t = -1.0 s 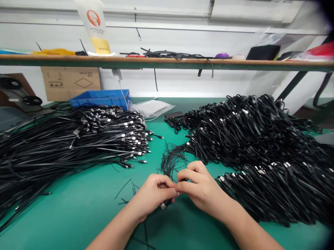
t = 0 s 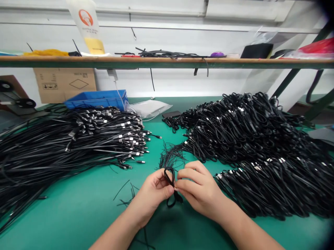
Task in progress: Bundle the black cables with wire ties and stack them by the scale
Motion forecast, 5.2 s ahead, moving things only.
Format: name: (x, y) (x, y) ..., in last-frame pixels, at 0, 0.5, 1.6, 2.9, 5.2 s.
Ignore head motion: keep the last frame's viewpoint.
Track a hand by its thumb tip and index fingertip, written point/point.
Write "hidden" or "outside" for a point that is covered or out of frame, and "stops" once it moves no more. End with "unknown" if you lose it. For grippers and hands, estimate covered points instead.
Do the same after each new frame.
black USB cable: (172, 189) (177, 191) (171, 184) (171, 181) outside
left hand: (179, 188)/(173, 184) (169, 185)/(173, 192) (176, 182)/(169, 180) (175, 180)/(170, 182) unknown
right hand: (179, 185)/(175, 189) (173, 184)/(176, 191) (180, 184)/(172, 187) (176, 184)/(177, 189) outside/(328, 149)

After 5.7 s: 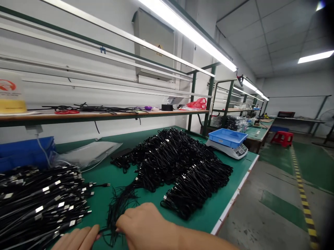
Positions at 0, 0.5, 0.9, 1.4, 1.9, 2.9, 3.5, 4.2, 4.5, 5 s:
black USB cable: (105, 230) (118, 196) (99, 178) (100, 205) (98, 212) (102, 225) (98, 214) (115, 224) stops
right hand: (122, 232)/(122, 229) (166, 171)/(166, 175) (128, 201)/(125, 197) (123, 223)/(125, 217) (119, 229)/(122, 232) (118, 226)/(114, 226) (137, 193)/(137, 190) (128, 208)/(122, 215) (124, 219)/(120, 224) (124, 224)/(118, 231)

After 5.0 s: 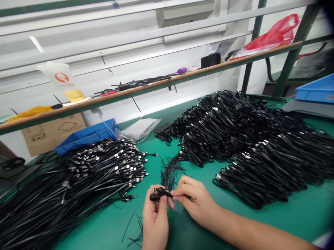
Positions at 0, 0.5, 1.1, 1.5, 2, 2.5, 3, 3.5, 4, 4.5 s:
black USB cable: (165, 194) (165, 199) (172, 195) (151, 185) (147, 184) (169, 188) (169, 187) (171, 187) (174, 200) (170, 222)
black wire tie: hidden hidden hidden hidden (173, 196) (174, 196) (170, 198) (170, 197) (172, 200) (174, 203)
left hand: (165, 193)/(165, 192) (166, 196)/(166, 200) (168, 201)/(172, 191) (151, 188)/(153, 187) (146, 186)/(146, 182) (166, 192)/(166, 190) (167, 192)/(168, 191) (170, 194)/(170, 195) (177, 198)/(177, 204) (178, 199)/(178, 210)
right hand: (175, 195)/(171, 200) (171, 202)/(170, 202) (177, 198)/(176, 201) (179, 187)/(175, 179) (180, 193)/(175, 196) (176, 187)/(175, 193) (176, 199)/(171, 200) (175, 208)/(171, 211) (175, 199)/(171, 197) (177, 199)/(179, 210)

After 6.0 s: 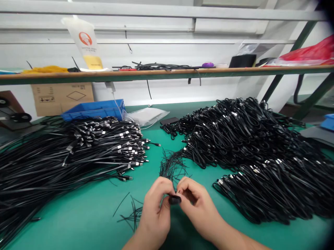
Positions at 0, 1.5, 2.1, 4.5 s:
black USB cable: (175, 199) (169, 186) (176, 203) hidden
black wire tie: (176, 193) (173, 191) (177, 201) hidden
left hand: (175, 193)/(175, 200) (175, 187)/(171, 189) (179, 201)/(176, 202) (152, 183)/(164, 180)
right hand: (176, 194)/(179, 200) (176, 192)/(176, 195) (179, 203)/(178, 191) (233, 185)/(225, 165)

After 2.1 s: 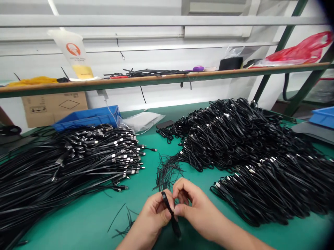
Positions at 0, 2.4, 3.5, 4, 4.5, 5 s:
black USB cable: hidden (123, 193) (146, 145) (149, 155) (144, 169) (146, 186)
left hand: (174, 212)/(171, 212) (146, 193)/(159, 189) (152, 180)/(156, 190) (150, 179)/(150, 186) (162, 186)/(162, 187) (154, 183)/(157, 191)
right hand: (175, 213)/(174, 200) (228, 190)/(219, 170) (167, 198)/(163, 191) (161, 204)/(157, 197) (165, 201)/(161, 201) (167, 205)/(162, 209)

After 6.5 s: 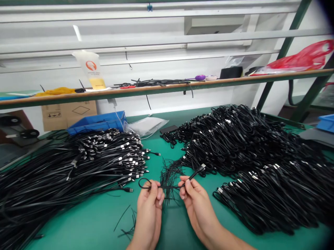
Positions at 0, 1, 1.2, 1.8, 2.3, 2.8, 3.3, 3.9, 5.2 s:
black USB cable: (168, 187) (162, 191) (161, 193) (161, 195) (167, 189) (172, 199) (173, 195) (172, 192) (172, 188)
left hand: (158, 180)/(156, 185) (164, 191)/(162, 195) (169, 194)/(164, 195) (166, 193)/(165, 196) (158, 188)/(151, 169) (171, 199)/(174, 205) (168, 201)/(167, 205) (166, 198)/(169, 194) (170, 193)/(169, 187)
right hand: (186, 179)/(181, 180) (176, 201)/(163, 191) (175, 203)/(162, 190) (169, 207)/(171, 206) (174, 195)/(178, 198) (176, 202)/(175, 208) (178, 196)/(176, 197) (178, 195)/(174, 193) (179, 186)/(178, 192)

